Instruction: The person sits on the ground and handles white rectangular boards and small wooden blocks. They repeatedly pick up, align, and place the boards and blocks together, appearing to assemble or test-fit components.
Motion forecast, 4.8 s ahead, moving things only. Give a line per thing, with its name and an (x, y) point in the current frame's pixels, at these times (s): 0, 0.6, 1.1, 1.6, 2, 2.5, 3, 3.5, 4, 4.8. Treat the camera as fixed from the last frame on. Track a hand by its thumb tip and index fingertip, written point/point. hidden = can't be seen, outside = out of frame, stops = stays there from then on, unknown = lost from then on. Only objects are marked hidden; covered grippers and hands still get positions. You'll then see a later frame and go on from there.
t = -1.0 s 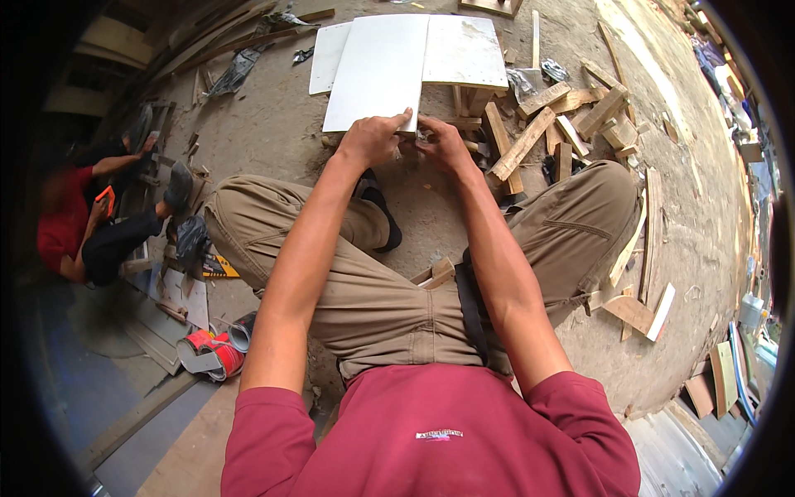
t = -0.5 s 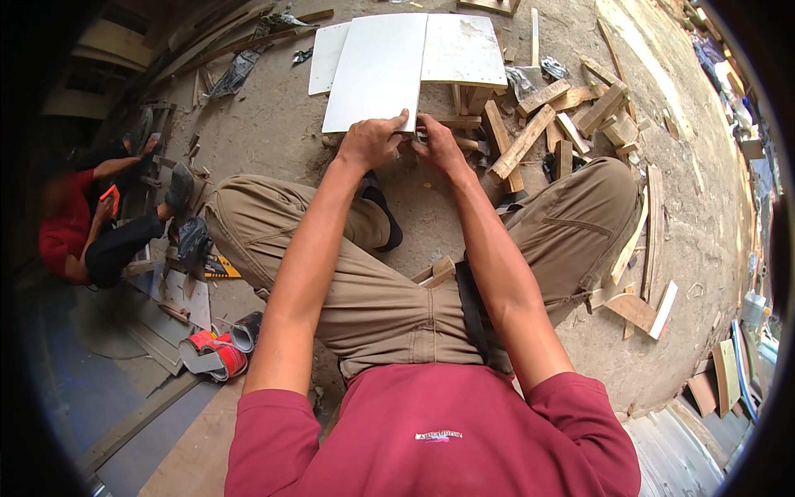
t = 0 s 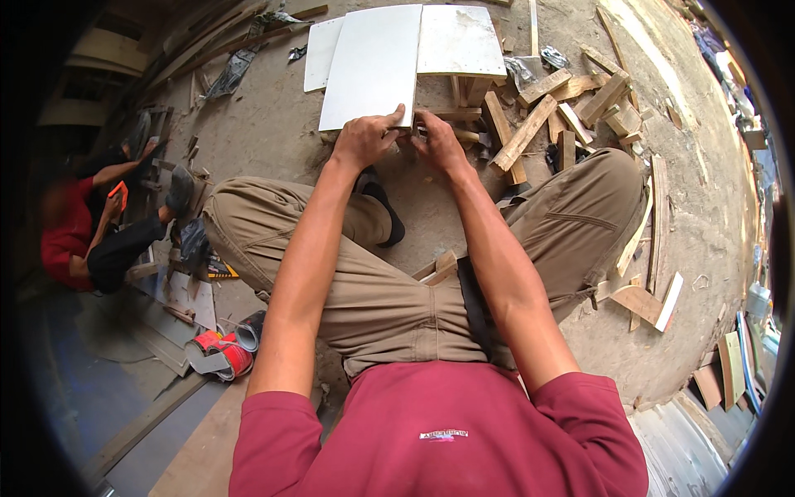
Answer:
wooden-handled hammer: (467, 135) (467, 135) (467, 135) (467, 135) (467, 135) (467, 135) (467, 135) (467, 135) (467, 135) (456, 119)
left hand: (397, 132)/(405, 107) (398, 133)/(407, 107) (402, 129)/(408, 104) (367, 89)/(370, 75) (401, 101)/(400, 94) (400, 110)/(396, 105) (404, 111)/(398, 105) (403, 112)/(399, 107) (404, 111)/(404, 109) (406, 115)/(405, 114)
right hand: (412, 139)/(414, 112) (412, 137)/(411, 110) (409, 105)/(411, 107) (411, 106)/(413, 108) (410, 106)/(411, 109) (409, 107)/(411, 110) (409, 106)/(410, 110) (417, 102)/(415, 109) (453, 137)/(452, 146) (475, 139)/(473, 142)

